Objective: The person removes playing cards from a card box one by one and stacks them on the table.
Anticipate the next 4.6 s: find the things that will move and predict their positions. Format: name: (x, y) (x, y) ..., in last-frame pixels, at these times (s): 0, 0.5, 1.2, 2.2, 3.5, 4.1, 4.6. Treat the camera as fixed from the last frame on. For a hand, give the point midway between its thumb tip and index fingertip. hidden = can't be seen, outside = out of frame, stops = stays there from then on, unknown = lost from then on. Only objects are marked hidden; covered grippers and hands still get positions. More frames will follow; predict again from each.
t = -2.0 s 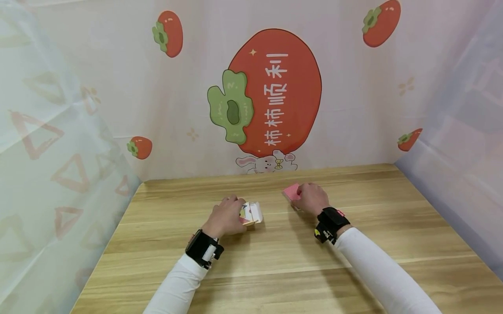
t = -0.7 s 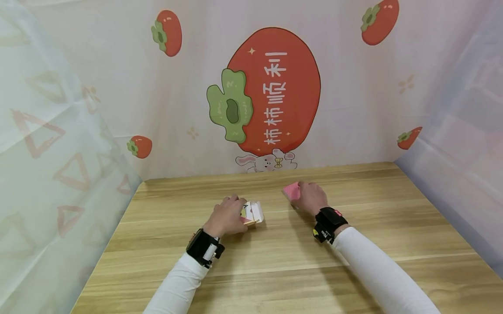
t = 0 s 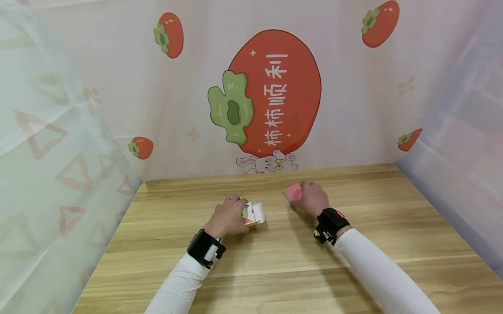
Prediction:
pink-backed playing card: hidden hidden hidden (268, 210) (272, 215) (280, 203) (292, 190)
left hand: (243, 217) (250, 216) (255, 217) (251, 216) (251, 218) (244, 217) (244, 217)
right hand: (293, 196) (263, 209) (265, 215) (265, 211) (266, 223) (281, 211) (290, 199)

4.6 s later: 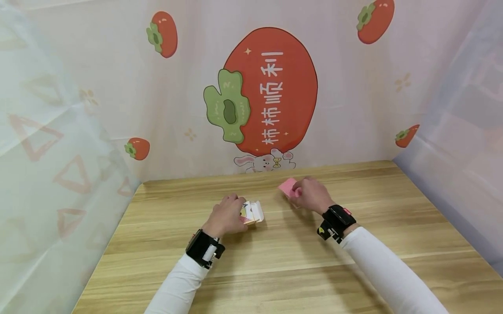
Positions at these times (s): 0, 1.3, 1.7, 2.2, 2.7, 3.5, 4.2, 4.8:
left hand: (242, 216) (244, 216) (243, 217) (243, 217) (243, 217) (246, 217) (251, 214) (252, 215)
right hand: (288, 198) (290, 198) (290, 198) (290, 198) (290, 199) (273, 195) (257, 210) (261, 212)

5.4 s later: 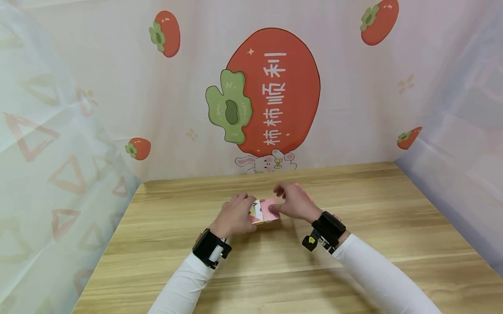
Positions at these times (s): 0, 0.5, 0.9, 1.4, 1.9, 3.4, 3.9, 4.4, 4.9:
pink-backed playing card: (269, 209) (269, 211) (272, 213) (276, 210) (294, 188) (293, 191) stops
right hand: (267, 205) (262, 219) (266, 221) (277, 217) (293, 196) (292, 200) (292, 201) (292, 200) (273, 200)

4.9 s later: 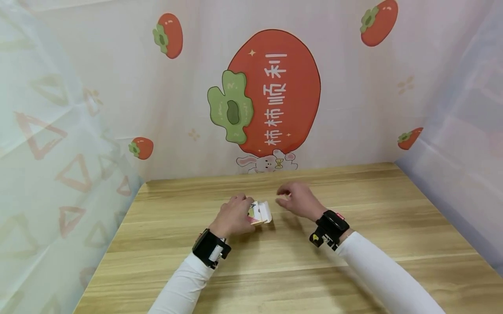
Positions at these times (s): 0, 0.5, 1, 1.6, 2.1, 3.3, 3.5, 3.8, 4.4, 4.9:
pink-backed playing card: hidden hidden hidden (269, 210) (269, 212) (271, 211) (281, 201) (290, 189) stops
right hand: (274, 200) (260, 214) (263, 214) (268, 214) (262, 218) (272, 220) (281, 210) (289, 197) stops

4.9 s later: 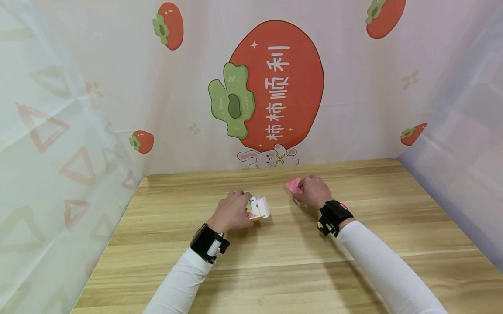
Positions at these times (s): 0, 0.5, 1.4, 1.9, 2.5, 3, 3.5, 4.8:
right hand: (293, 193) (293, 194) (293, 195) (290, 193) (262, 207) (267, 209) (272, 207) (274, 211)

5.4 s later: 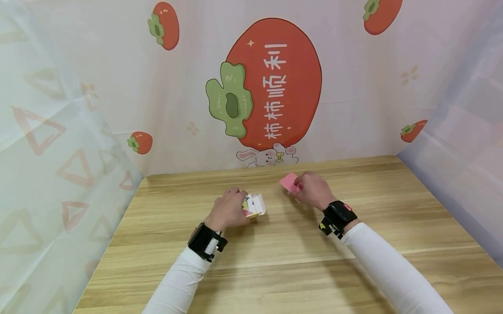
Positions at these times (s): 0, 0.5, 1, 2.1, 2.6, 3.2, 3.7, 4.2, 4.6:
left hand: (243, 209) (244, 209) (245, 210) (245, 211) (245, 211) (249, 212) (252, 210) stops
right hand: (290, 192) (293, 192) (293, 191) (293, 193) (293, 193) (280, 188) (262, 204) stops

